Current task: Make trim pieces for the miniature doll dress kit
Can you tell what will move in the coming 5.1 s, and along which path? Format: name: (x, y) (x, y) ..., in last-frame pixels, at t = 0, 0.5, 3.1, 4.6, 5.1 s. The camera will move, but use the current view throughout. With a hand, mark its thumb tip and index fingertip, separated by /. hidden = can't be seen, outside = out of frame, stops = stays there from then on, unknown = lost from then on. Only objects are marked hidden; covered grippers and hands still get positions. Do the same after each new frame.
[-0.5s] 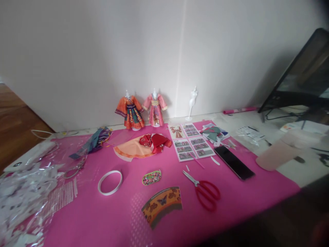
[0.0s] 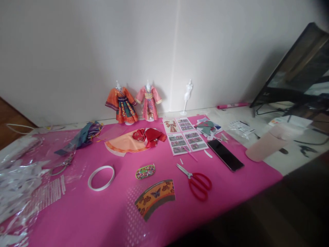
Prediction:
red-handled scissors: (194, 180) (194, 180) (192, 185) (172, 184) (172, 185)

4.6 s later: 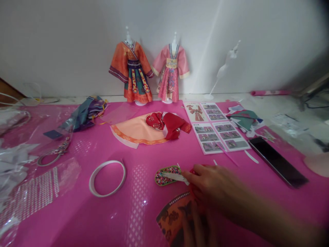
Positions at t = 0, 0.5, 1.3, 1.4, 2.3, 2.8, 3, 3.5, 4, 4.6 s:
red-handled scissors: (189, 181) (190, 182) (190, 182) (190, 182) (189, 181) (189, 182) (189, 182) (201, 184) (233, 210) (230, 210)
left hand: (212, 226)/(210, 211) (211, 227)/(210, 212) (210, 230)/(210, 212) (209, 230)/(209, 212) (209, 232)/(211, 211) (208, 231)/(211, 212) (208, 232)/(210, 212) (212, 232)/(209, 212) (207, 237)/(209, 221) (208, 238)/(211, 219)
right hand: (196, 185)/(186, 180) (195, 184)/(190, 184) (195, 184)/(189, 183) (195, 184)/(188, 181) (191, 183)/(187, 181) (192, 184)/(188, 183) (193, 184)/(189, 183) (208, 192)/(198, 186) (246, 223)/(226, 207) (242, 222)/(225, 209)

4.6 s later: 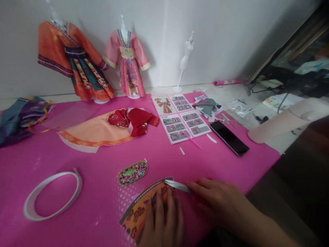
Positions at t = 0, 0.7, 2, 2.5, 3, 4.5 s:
right hand: (201, 198)/(188, 191) (198, 197)/(185, 189) (198, 195)/(185, 188) (197, 196)/(185, 188) (199, 195)/(186, 189) (200, 195)/(184, 183)

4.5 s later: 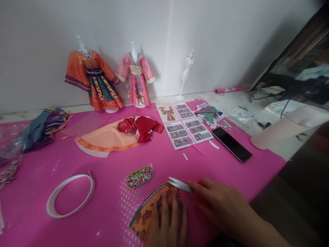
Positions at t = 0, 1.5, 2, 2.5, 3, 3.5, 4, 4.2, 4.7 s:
red-handled scissors: (194, 190) (189, 174) stops
green oval tray of colorful beads: (140, 177) (140, 177) (140, 177) (139, 176) (140, 178) (145, 181) (151, 187) (150, 188) (146, 184)
right hand: (204, 199)/(188, 187) (190, 181)/(185, 169) stops

